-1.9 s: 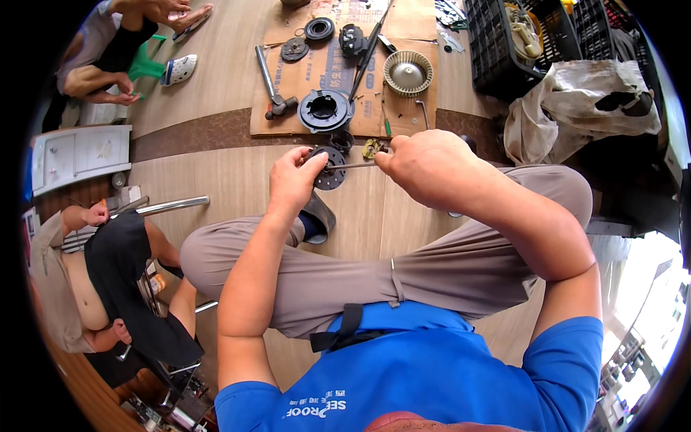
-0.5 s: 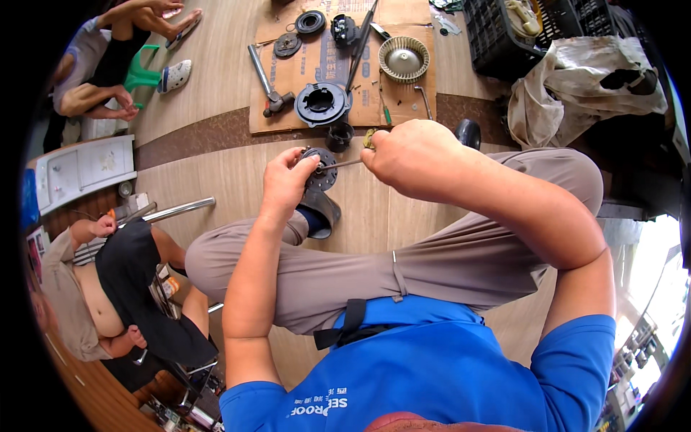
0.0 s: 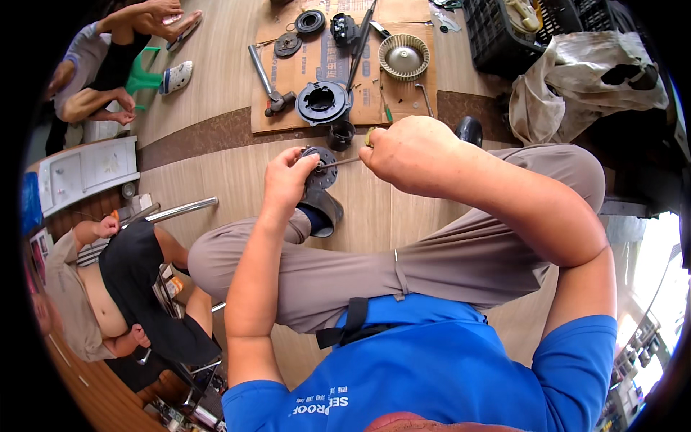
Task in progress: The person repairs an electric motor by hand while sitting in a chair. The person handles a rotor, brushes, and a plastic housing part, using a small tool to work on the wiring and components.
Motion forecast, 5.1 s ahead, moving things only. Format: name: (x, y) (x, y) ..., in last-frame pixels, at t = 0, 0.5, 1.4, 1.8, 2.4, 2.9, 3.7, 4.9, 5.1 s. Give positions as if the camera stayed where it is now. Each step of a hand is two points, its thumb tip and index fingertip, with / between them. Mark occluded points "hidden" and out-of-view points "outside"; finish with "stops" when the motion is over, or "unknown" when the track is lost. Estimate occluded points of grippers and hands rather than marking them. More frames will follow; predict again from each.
motor rotor with copper windings: hidden hidden (299, 182) (306, 176) hidden hidden hidden (310, 174) (317, 178)
black perforated round end plate: (318, 168) (317, 169) (312, 156) (320, 154) (303, 146) (294, 138) (296, 134) (316, 147) (323, 152)
red-handled screwdriver: (357, 159) (355, 159) (369, 136) (362, 148) (336, 160) (321, 169) (313, 166) (367, 130) (364, 135)
left hand: (314, 155)/(314, 153) (313, 157)/(315, 157) (303, 145)/(312, 144) (311, 143)/(313, 140) (300, 137)/(291, 135) (284, 135)/(278, 129) (290, 132)/(278, 128) (301, 136)/(308, 132) (312, 139)/(320, 138)
right hand: (389, 164)/(386, 156) (388, 161)/(391, 161) (400, 145)/(404, 142) (384, 156)/(393, 153) (357, 188)/(357, 177) (341, 197)/(335, 190) (331, 199)/(324, 196) (366, 145)/(363, 142) (354, 149)/(361, 158)

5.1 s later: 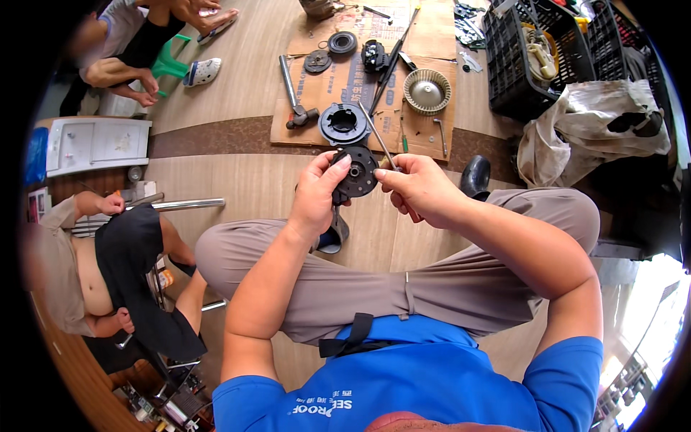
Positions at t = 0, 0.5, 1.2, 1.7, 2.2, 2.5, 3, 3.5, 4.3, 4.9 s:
motor rotor with copper windings: (340, 195) (344, 197) (329, 183) (327, 180) (323, 180) (327, 177) (329, 178) (350, 178) (366, 176) (361, 181)
black perforated round end plate: (354, 172) (358, 174) (388, 138) (441, 143) (417, 168) stops
red-handled screwdriver: (391, 162) (391, 163) (417, 129) (451, 130) (428, 158) (428, 154) (417, 143) stops
left hand: (342, 157)/(348, 158) (333, 154)/(359, 167) (299, 150)/(336, 155) (293, 150)/(330, 152) (293, 150)/(327, 152) (297, 147)/(330, 149) (299, 147)/(333, 150) (315, 142)/(355, 146) (347, 158)/(365, 141) (339, 151)/(362, 144)
right hand: (380, 173)/(385, 182) (381, 172)/(387, 184) (406, 138)/(411, 150) (447, 140)/(453, 140) (424, 168)/(430, 166) (426, 161)/(431, 159) (425, 141)/(430, 134) (377, 133)/(373, 133) (379, 177)/(375, 161) (375, 173)/(373, 157)

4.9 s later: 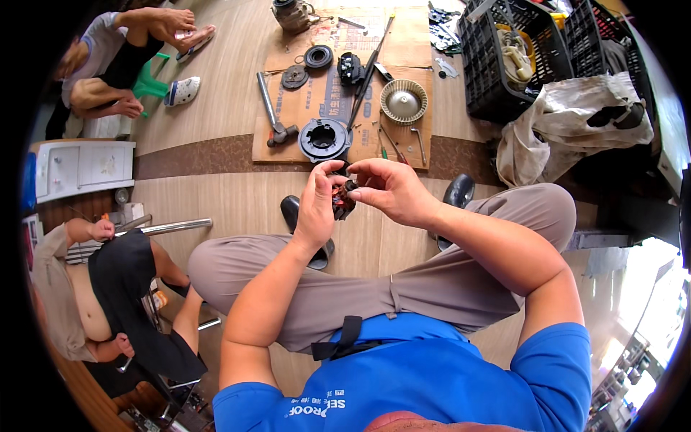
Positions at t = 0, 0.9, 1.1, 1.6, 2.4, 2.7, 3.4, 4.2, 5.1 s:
motor rotor with copper windings: (341, 202) (342, 207) (344, 206) (343, 207) (338, 201) (336, 198) (338, 163) (333, 126) (323, 123)
left hand: (317, 175)/(340, 164) (319, 178)/(343, 168) (322, 176)/(346, 170) (313, 169)/(348, 170) (301, 166)/(341, 168) (296, 164)/(340, 170) (278, 135)/(339, 128) (272, 117)/(329, 105) (271, 115)/(331, 100)
right hand: (354, 193)/(351, 177) (356, 185)/(348, 189) (356, 186)/(353, 190) (358, 178)/(353, 182) (358, 183)/(355, 187) (358, 183)/(354, 185) (321, 269)/(324, 249) (306, 283)/(322, 248) (308, 281)/(325, 249)

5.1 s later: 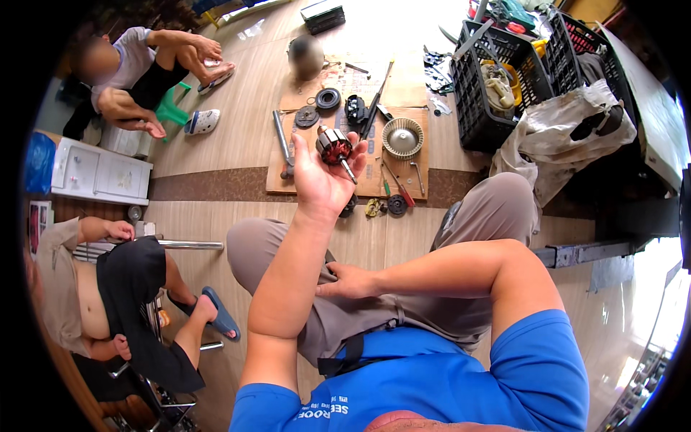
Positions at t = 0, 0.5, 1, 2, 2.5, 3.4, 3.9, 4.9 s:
motor rotor with copper windings: (334, 146) (334, 147) (334, 149) (337, 170) (342, 196) (342, 207) (343, 205) (324, 195)
left hand: (292, 137)/(341, 127) (292, 140)/(340, 130) (290, 141)/(339, 133) (292, 149)/(331, 145) (308, 169)/(346, 172) (307, 179)/(351, 184) (306, 179)/(346, 181) (298, 176)/(321, 173)
right hand: (315, 290)/(332, 267) (318, 289)/(330, 266) (319, 291)/(330, 266) (332, 281)/(337, 258) (375, 189)/(372, 192) (363, 193)/(360, 194) (362, 196)/(361, 195) (353, 256)/(355, 246)

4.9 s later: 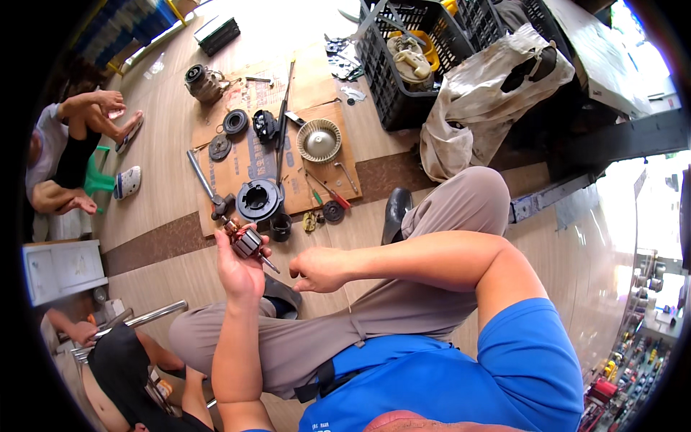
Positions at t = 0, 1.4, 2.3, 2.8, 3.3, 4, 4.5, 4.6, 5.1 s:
motor rotor with copper windings: (246, 242) (257, 247) (260, 243) stops
left hand: (214, 232)/(236, 220) (226, 231)/(251, 221) (232, 230)/(256, 222) stops

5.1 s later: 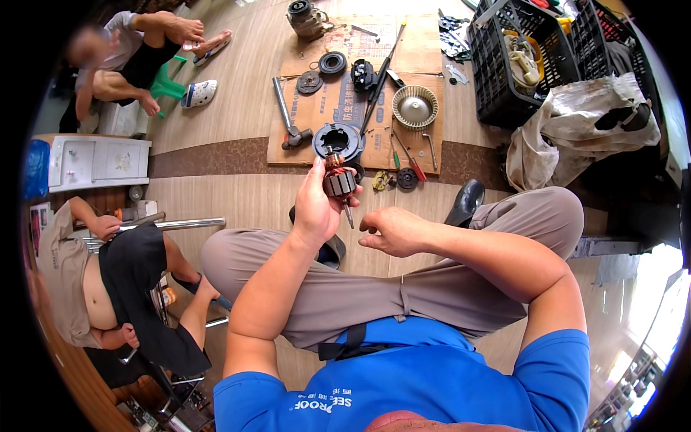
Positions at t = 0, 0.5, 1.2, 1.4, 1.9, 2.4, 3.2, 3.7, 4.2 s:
motor rotor with copper windings: (339, 183) (339, 186) (344, 175) (342, 172) (333, 173) (323, 176) (329, 176) stops
left hand: (313, 161)/(341, 159) (310, 161)/(340, 162) (324, 162)/(340, 157) (319, 158)/(340, 158) (306, 157)/(331, 160) (296, 161)/(322, 153) (302, 158)/(330, 161) stops

